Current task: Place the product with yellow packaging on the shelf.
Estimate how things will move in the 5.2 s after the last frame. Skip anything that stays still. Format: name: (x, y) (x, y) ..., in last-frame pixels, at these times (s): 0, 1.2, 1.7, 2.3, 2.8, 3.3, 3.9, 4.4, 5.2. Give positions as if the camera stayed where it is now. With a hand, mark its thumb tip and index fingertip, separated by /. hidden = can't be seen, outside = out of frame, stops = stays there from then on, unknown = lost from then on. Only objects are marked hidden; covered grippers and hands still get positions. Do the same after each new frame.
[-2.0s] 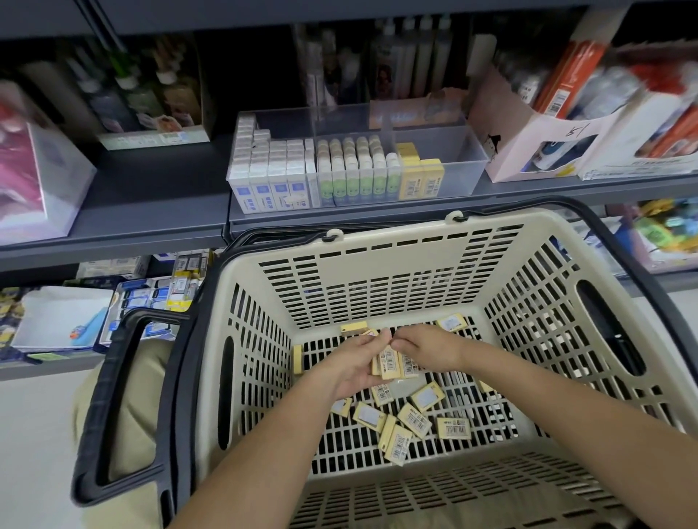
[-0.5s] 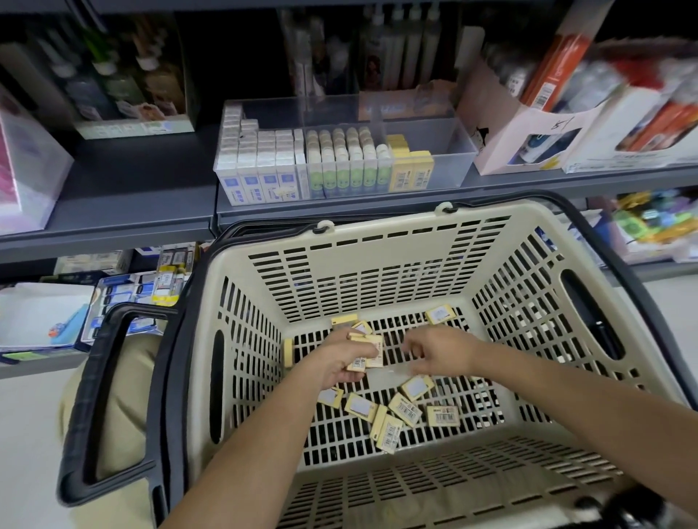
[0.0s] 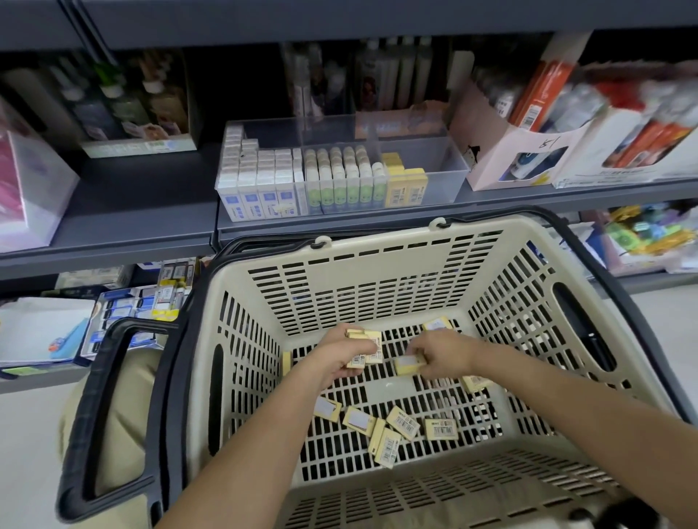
yellow eraser: (409, 364) (413, 170) hidden hidden hidden hidden hidden hidden hidden
yellow eraser: (373, 347) (385, 191) (403, 160) (404, 158) hidden hidden hidden hidden hidden
yellow eraser: hidden hidden (360, 201) (360, 200) (359, 186) (420, 137) (406, 154) hidden hidden
yellow eraser: (357, 351) (362, 193) (358, 182) (358, 181) (367, 185) (375, 190) (377, 190) (438, 140) (433, 180)
yellow eraser: hidden (359, 179) (358, 175) (359, 174) (357, 179) (356, 185) (352, 185) (365, 194) (404, 196)
left hand: (379, 346)/(370, 328) (387, 202)/(379, 175) (389, 190)/(381, 177) (390, 188)/(384, 171) (391, 206)/(381, 173) (383, 190)/(378, 173) (379, 188)/(370, 176) (367, 184)/(374, 174) (403, 201)/(405, 179)
right hand: (419, 367)/(408, 357) (412, 157)/(404, 162) (408, 151)/(407, 151) (410, 148)/(402, 152) (355, 180)/(370, 173) (428, 128)/(426, 121) (403, 139)/(405, 150) (449, 129)/(446, 127) (431, 172)/(414, 160)

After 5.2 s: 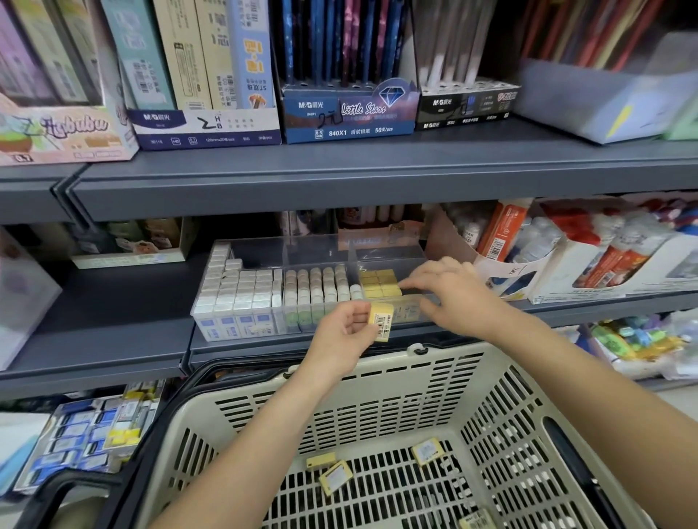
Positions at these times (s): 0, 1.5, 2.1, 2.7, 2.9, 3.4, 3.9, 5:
yellow eraser: hidden outside outside outside outside outside outside (360, 503)
yellow eraser: (426, 450) (426, 450) (422, 461) (395, 478) (382, 484) (368, 482) (335, 513) (346, 486)
yellow eraser: (335, 477) (335, 477) (341, 478) (354, 498) (354, 500) (346, 501) (317, 524) (334, 520)
yellow eraser: (321, 460) hidden (331, 472) (337, 469) (339, 468) (344, 464) hidden hidden
left hand: (379, 326)/(381, 304) (352, 424)/(358, 427) (332, 475)/(331, 447) (354, 507)/(334, 481) (361, 511)/(349, 494) (377, 466)/(375, 465) (348, 489)/(351, 505) (369, 507)/(360, 483)
right hand: (406, 297)/(390, 283) (389, 434)/(389, 438) (434, 473)/(423, 443) (403, 487)/(400, 476) (388, 487)/(387, 480) (370, 493)/(373, 479) outside outside

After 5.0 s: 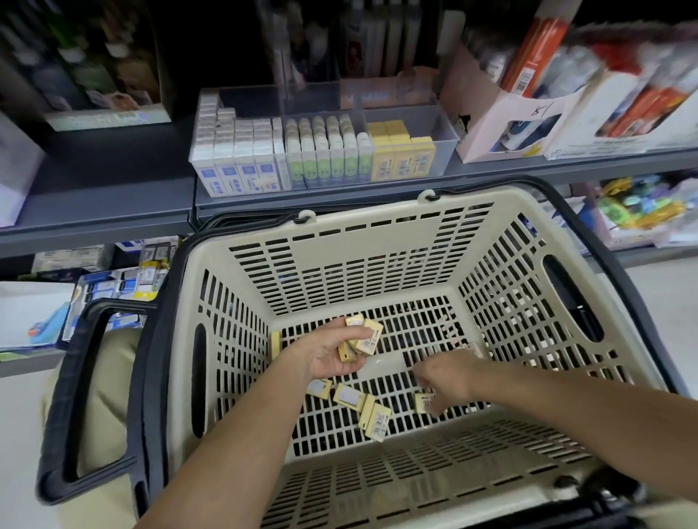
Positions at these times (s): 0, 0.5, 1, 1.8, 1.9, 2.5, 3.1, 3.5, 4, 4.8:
yellow eraser: (424, 402) (416, 320) (430, 154) (417, 132) hidden hidden hidden hidden hidden hidden
yellow eraser: (369, 336) (386, 299) (381, 153) (373, 161) (374, 160) (377, 174) (431, 103) (415, 126) (414, 124) hidden
yellow eraser: (356, 324) (370, 287) (358, 125) (350, 144) (350, 144) (369, 155) (373, 163) (375, 164) (374, 164) (386, 141)
yellow eraser: (346, 349) (367, 320) hidden hidden hidden (350, 138) (350, 140) stops
left hand: (376, 337)/(367, 326) (392, 297)/(387, 290) (385, 155)/(376, 124) (379, 158)/(368, 138) (380, 158)/(367, 138) (372, 152)/(367, 142) stops
right hand: (431, 416)/(425, 389) (411, 334)/(413, 314) (437, 150)/(435, 143) (408, 108)/(400, 120) (387, 113)/(381, 126) (368, 158)/(385, 150) (428, 81)/(443, 89) (416, 120)/(413, 123) (411, 112)/(406, 117) (401, 143)/(392, 127)

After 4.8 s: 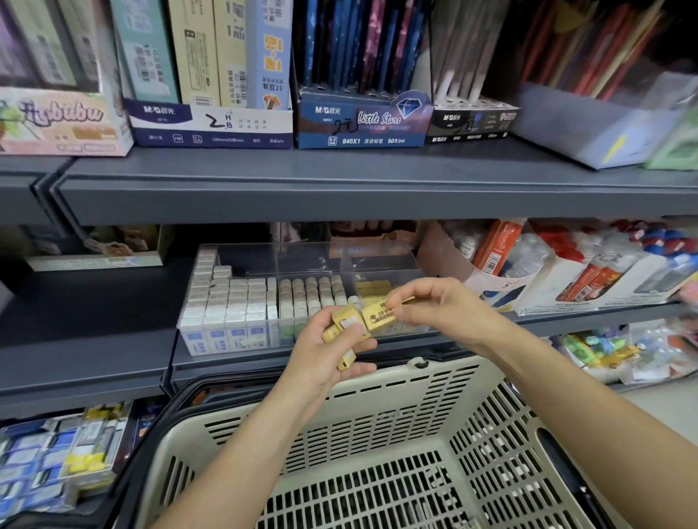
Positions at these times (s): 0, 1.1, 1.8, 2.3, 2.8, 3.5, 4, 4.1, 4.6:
yellow eraser: (378, 315) (401, 274) (405, 274) (401, 287) hidden hidden hidden hidden hidden
yellow eraser: (349, 322) (352, 325) (351, 325) (356, 328) (378, 315) (375, 303) (363, 273) (362, 278) hidden
yellow eraser: (345, 358) (344, 357) (344, 358) (346, 359) (349, 346) (334, 315) (324, 295) (328, 295) (354, 300)
left hand: (361, 324)/(359, 311) (359, 323)/(358, 311) (360, 324)/(359, 312) (360, 329)/(358, 313) (360, 313)/(368, 311) (368, 322)/(354, 297) (330, 297)/(333, 280) (330, 297)/(329, 280) (361, 300)/(354, 284)
right hand: (393, 316)/(384, 303) (394, 255)/(408, 260) (419, 267)/(407, 262) (403, 280)/(395, 281) (386, 296)/(377, 298) (389, 293)/(381, 291) (371, 261)/(357, 266) (372, 266)/(358, 275) (347, 277)/(358, 289)

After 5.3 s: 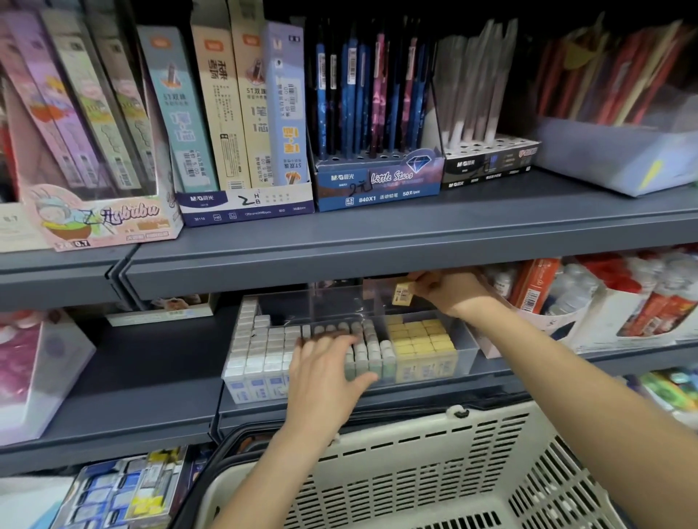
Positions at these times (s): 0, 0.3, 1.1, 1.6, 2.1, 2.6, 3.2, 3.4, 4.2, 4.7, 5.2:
yellow eraser: (402, 293) (392, 315) stops
left hand: (380, 365)/(359, 327) (370, 361)/(359, 331) outside/(340, 515) outside outside/(302, 524) outside outside outside outside outside outside
right hand: (417, 279)/(417, 289) (404, 302)/(391, 311) outside outside outside outside outside outside outside outside outside

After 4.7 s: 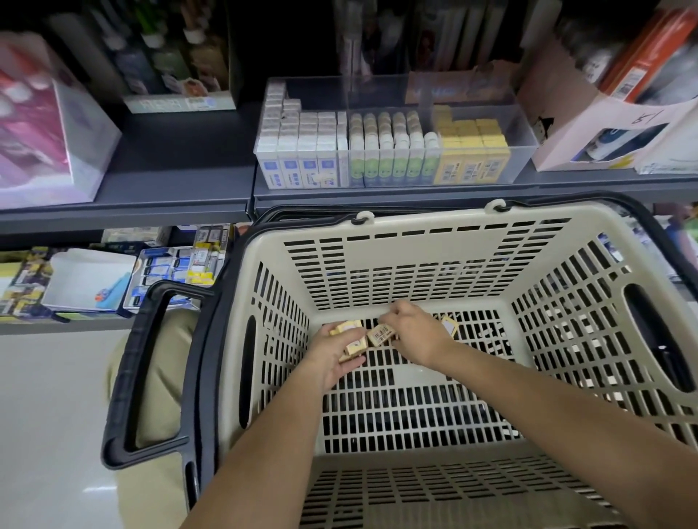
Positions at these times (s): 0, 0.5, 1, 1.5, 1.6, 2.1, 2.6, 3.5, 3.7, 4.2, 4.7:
yellow eraser: (448, 326) (432, 326) (419, 327) (439, 297) (444, 285) (478, 65) (443, 86) (441, 104) stops
yellow eraser: (446, 330) (446, 330) (446, 330) (446, 330) (446, 330) (446, 330) (446, 330) (446, 330) (448, 332) (443, 302) (450, 293)
yellow eraser: (381, 334) (388, 347) (373, 332) (405, 271) (413, 257) (420, 140) (415, 135) (462, 221) (456, 263) (435, 277) (446, 286)
yellow eraser: (353, 347) (363, 357) (356, 342) (380, 270) (386, 254) (391, 137) (386, 136) (429, 217) (429, 257) (414, 276) (429, 284)
left hand: (368, 334)/(352, 326) (395, 341)/(386, 339) (388, 332)/(370, 321) (412, 271)/(398, 249) (420, 253)/(408, 228) (423, 156)/(414, 123) (421, 160)/(416, 126) (466, 243)/(460, 206) (460, 275)/(454, 246) (440, 293)/(432, 270) (462, 312)/(449, 280)
right hand: (394, 336)/(381, 318) (398, 350)/(387, 330) (413, 343)/(411, 315) (448, 293)/(434, 283) (454, 280)/(443, 267) (490, 60)/(485, 49) (453, 77)/(440, 80) (473, 245)/(475, 259) (441, 334)/(446, 319) (449, 303)/(450, 298) (460, 290)/(464, 284)

